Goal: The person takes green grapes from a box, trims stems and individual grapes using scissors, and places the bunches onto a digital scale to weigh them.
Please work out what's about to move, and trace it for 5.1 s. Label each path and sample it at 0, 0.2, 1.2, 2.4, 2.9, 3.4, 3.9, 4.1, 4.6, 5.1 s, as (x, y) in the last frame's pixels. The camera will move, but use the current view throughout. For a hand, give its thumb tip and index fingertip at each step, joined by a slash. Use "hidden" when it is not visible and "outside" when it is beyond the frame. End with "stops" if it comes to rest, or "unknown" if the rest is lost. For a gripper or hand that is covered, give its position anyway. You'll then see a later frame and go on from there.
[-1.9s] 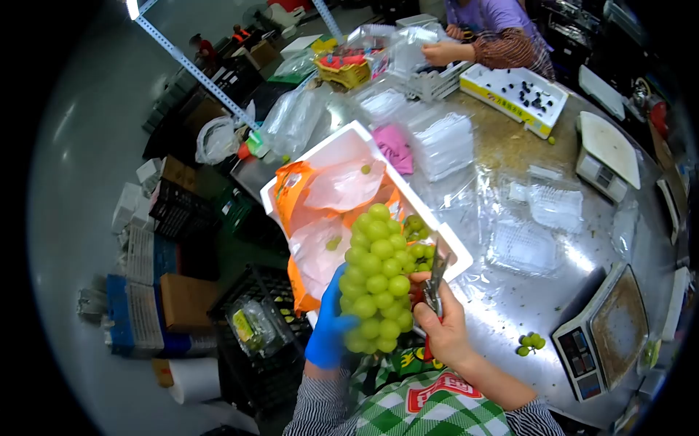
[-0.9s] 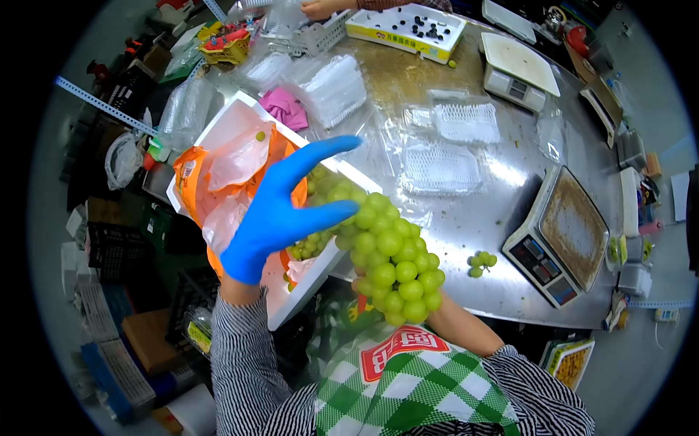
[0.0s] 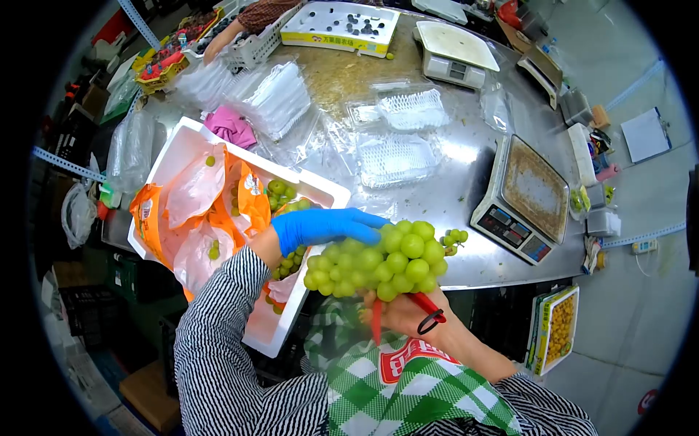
large bunch of green grapes: (380, 263) (379, 261) (376, 334) (349, 332) (355, 327) (361, 318) (353, 311) (344, 308) (329, 306) (353, 316)
red-handled scissors: (400, 303) (402, 299) (395, 310) (377, 266) (379, 262) (389, 248) (379, 215) (359, 225) (321, 252) (323, 269)
left hand: (374, 243)/(389, 229) (373, 247)/(391, 229) (370, 346)/(378, 296) (345, 356)/(343, 298) (351, 350)/(350, 292) (354, 337)/(353, 284) (348, 323)/(341, 284) (335, 305)/(334, 280) (314, 289)/(327, 272) (340, 314)/(343, 285)
right hand: (407, 258)/(377, 266) (410, 257)/(375, 266) (401, 336)/(396, 305) (380, 259)/(369, 253) (386, 259)/(369, 255) (395, 239)/(365, 241) (387, 206)/(350, 200) (362, 253)/(341, 229) (333, 281)/(308, 251) (335, 293)/(326, 284)

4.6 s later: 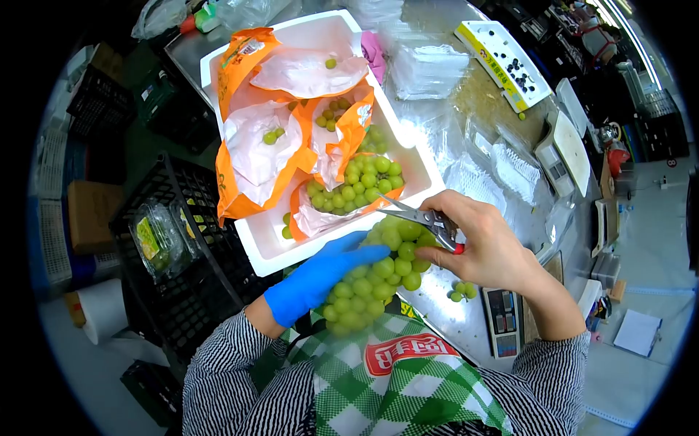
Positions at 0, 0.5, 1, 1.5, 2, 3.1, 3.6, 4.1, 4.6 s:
large bunch of green grapes: (378, 272) (390, 297) (369, 288) (372, 288) (369, 289) (364, 308) (377, 292) (376, 285) (391, 288)
red-handled scissors: (437, 226) (424, 241) (412, 200) (473, 262) (461, 276) (384, 266) (397, 149) (457, 243) (467, 260)
single green grape: hidden (417, 263) (302, 171) hidden hidden hidden hidden hidden hidden
single green grape: hidden hidden hidden hidden hidden hidden (375, 173) (273, 145) (273, 145)
left hand: (385, 249)/(393, 242) (389, 288)/(394, 262) (361, 287)/(363, 251) (368, 292)/(361, 250) (364, 296)/(357, 256) (377, 288)/(371, 264) (368, 287)/(372, 262) (369, 301)/(363, 250) (385, 307)/(381, 256)
right hand: (423, 257)/(425, 215) (421, 269)/(409, 254) (428, 205)/(398, 175) (482, 274)/(487, 266) (469, 284)/(465, 251) (386, 281)/(393, 253) (370, 181)/(362, 156) (478, 242)/(456, 220) (481, 268)/(464, 244)

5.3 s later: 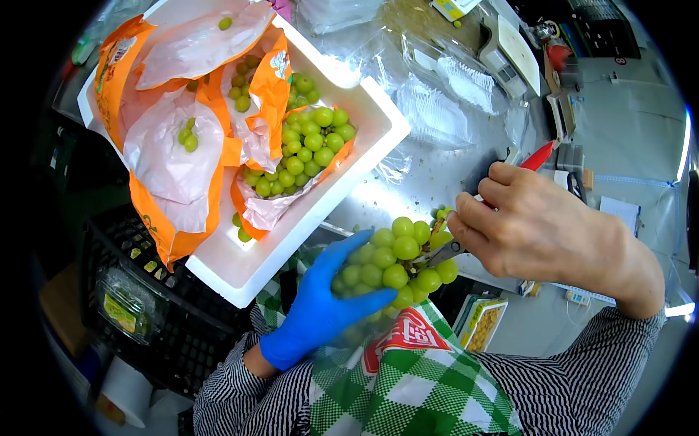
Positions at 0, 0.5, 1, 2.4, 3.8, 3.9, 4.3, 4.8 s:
large bunch of green grapes: (390, 272) (385, 274) (415, 265) (455, 256) (468, 260) (468, 258) (470, 266) (468, 278)
red-handled scissors: (481, 227) (488, 234) (496, 243) (538, 221) (544, 247) (544, 245) (543, 239) (533, 252)
left hand: (389, 298)/(367, 236) (381, 286)/(366, 235) (415, 248)/(408, 235) (459, 245)/(443, 226) (474, 256)/(458, 230) (474, 253)/(458, 229) (476, 253)/(463, 239) (475, 264)/(466, 253)
right hand: (493, 232)/(479, 213) (498, 239)/(494, 225) (501, 252)/(496, 224) (533, 226)/(538, 197) (548, 255)/(550, 253) (550, 249)/(552, 245) (545, 242)/(545, 235) (537, 256)/(540, 254)

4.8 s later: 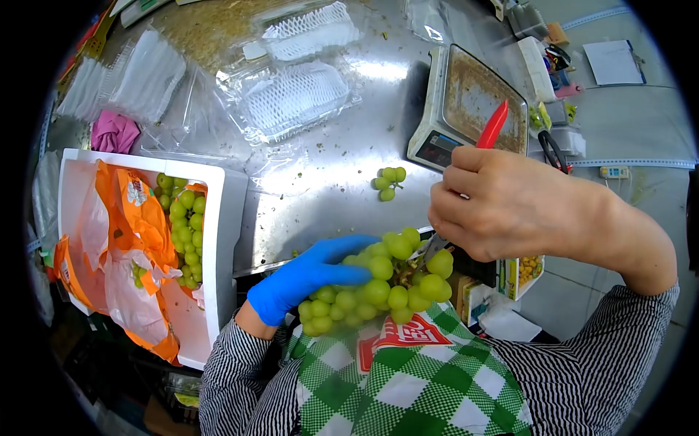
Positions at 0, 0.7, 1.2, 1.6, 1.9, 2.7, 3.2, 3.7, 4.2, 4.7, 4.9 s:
large bunch of green grapes: (379, 286) (378, 240) (434, 175) (489, 192) (491, 191) (548, 110) (544, 90) (541, 88) (495, 83) (476, 99) (476, 107)
red-handled scissors: (459, 213) (545, 150) (533, 185) (550, 188) (549, 189) (563, 156) (550, 134) (515, 139) (502, 132) (487, 150) (484, 159)
left hand: (368, 273)/(378, 246) (352, 216)/(375, 215) (417, 141)/(435, 144) (482, 154)/(482, 156) (481, 160)/(489, 159) (552, 142)/(532, 83) (545, 123)/(538, 66) (557, 112)/(562, 66) (515, 113)/(483, 62) (518, 105)/(511, 82) (525, 100)/(505, 86)
right hand: (469, 216)/(475, 208) (535, 163)/(531, 127) (523, 192)/(524, 167) (542, 193)/(545, 172) (542, 194)/(542, 175) (571, 139)/(558, 120) (559, 113)/(540, 94) (531, 101)/(509, 77) (516, 93)/(495, 73) (495, 101)/(468, 85) (495, 107)/(465, 91)

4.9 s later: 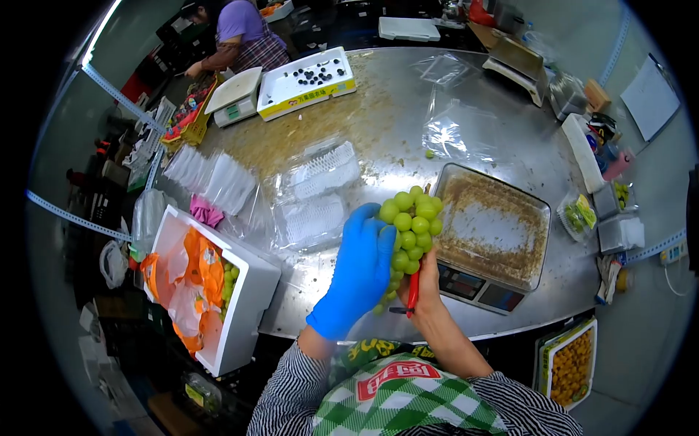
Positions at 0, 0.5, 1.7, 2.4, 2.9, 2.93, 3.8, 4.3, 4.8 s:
large bunch of green grapes: (408, 240) (356, 265) (264, 271) (268, 263) (269, 267) (269, 267) (272, 270) (271, 272) (257, 268)
red-handled scissors: (413, 288) (379, 302) (270, 341) (280, 331) (283, 331) (284, 331) (280, 335) (277, 335) (265, 337)
left hand: (397, 238)/(388, 226) (226, 265)/(224, 257) (250, 288)/(263, 256) (270, 292)/(255, 257) (274, 298)/(253, 258) (274, 298)/(253, 258) (272, 301)/(258, 260) (269, 301)/(258, 263) (250, 295)/(249, 260)
right hand: (431, 237)/(401, 226) (384, 251)/(355, 247) (264, 326)/(265, 333) (272, 311)/(275, 326) (276, 309)/(277, 326) (276, 310)/(278, 326) (275, 312)/(275, 330) (268, 315)/(273, 333) (253, 321)/(263, 335)

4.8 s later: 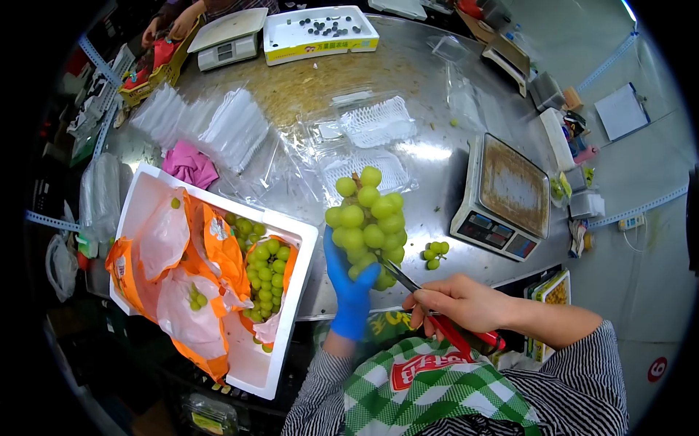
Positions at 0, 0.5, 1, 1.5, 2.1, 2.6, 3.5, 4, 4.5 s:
large bunch of green grapes: (368, 227) (375, 235) (379, 234) (373, 235) (354, 230) (359, 235) (513, 193) (540, 173) (542, 193)
red-handled scissors: (433, 308) (428, 311) (430, 314) (328, 339) (350, 263) (384, 316) (561, 243) (566, 241) (567, 246)
left hand: (375, 265)/(333, 221) (380, 275)/(340, 226) (369, 266)/(349, 221) (343, 235)/(365, 221) (330, 248)/(332, 226) (333, 238)/(346, 220) (509, 183)/(506, 182) (539, 188)/(531, 157) (533, 246)/(541, 223)
right hand: (418, 294)/(408, 312) (411, 296)/(407, 312) (416, 296)/(407, 312) (332, 352)/(332, 349) (357, 276)/(352, 256) (364, 319)/(360, 298) (555, 240)/(552, 235) (561, 234)/(557, 230) (564, 243)/(560, 237)

